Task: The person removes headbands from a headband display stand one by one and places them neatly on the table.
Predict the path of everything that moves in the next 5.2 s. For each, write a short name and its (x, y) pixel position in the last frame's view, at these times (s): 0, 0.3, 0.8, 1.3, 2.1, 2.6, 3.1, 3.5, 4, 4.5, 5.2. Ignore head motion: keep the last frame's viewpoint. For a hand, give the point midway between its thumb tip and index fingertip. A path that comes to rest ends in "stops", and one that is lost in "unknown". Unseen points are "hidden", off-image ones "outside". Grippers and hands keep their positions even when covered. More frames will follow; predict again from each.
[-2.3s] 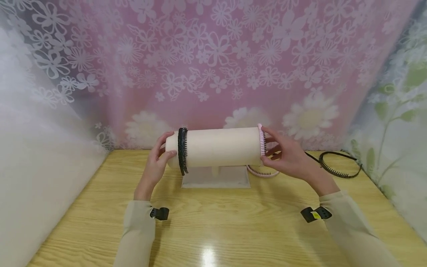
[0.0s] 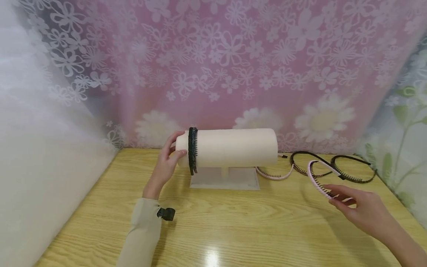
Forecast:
pink toothed headband: (320, 178) (332, 189) (337, 196) (349, 198) (358, 202) (360, 203) (361, 201) (365, 193) stops
right hand: (330, 194) (339, 202) (352, 209) (362, 210) (371, 216) (376, 217) (378, 216) (376, 211) (356, 195) (339, 182) (318, 170)

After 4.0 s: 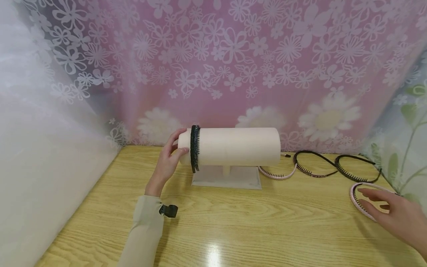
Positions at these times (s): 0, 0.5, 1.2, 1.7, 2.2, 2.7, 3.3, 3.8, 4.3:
right hand: (361, 196) (343, 183) (322, 171) (303, 160) (294, 156) (280, 150) (259, 145) (249, 141) (238, 140)

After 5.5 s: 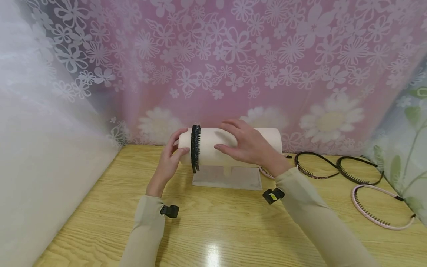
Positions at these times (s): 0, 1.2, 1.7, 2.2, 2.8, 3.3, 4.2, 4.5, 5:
dark green toothed headband: (198, 148) (198, 148) (198, 147) (198, 147) (198, 146) (200, 146) (207, 147) stops
right hand: (221, 137) (204, 139) (201, 140) (201, 141) (202, 140) (203, 140) (209, 140) stops

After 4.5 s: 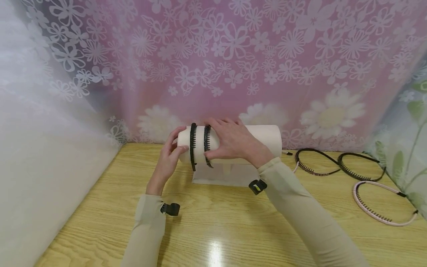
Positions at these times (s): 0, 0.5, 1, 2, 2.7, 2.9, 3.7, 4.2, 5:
dark green toothed headband: (207, 145) (210, 145) (217, 145) (226, 145) (234, 145) (235, 145) (239, 145) (242, 145) (249, 145)
right hand: (209, 139) (210, 139) (218, 139) (227, 140) (234, 140) (235, 140) (240, 140) (244, 141) (250, 141)

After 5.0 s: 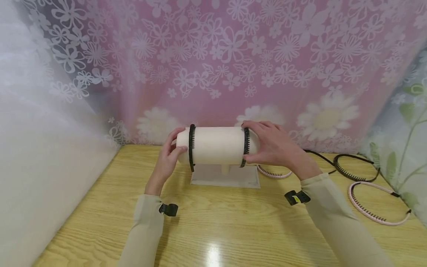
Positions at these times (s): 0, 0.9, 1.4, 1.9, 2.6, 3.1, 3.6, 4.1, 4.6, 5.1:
dark green toothed headband: (246, 145) (254, 144) (258, 145) (262, 144) (267, 143) (269, 143) (271, 143) (275, 143) (278, 143) (279, 144)
right hand: (247, 142) (254, 142) (258, 143) (262, 143) (267, 143) (270, 143) (272, 142) (274, 141) (277, 140) (279, 142)

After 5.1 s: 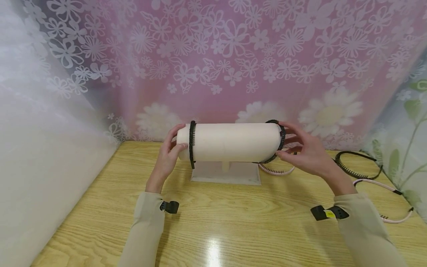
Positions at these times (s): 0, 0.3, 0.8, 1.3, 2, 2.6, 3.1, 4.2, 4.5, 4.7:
dark green toothed headband: (281, 141) (283, 141) (285, 141) (294, 145) (305, 155) (312, 167) (314, 174) (320, 189) (323, 192) (324, 192)
right hand: (281, 139) (283, 138) (287, 139) (295, 142) (307, 157) (315, 170) (317, 179) (321, 198) (321, 203) (322, 204)

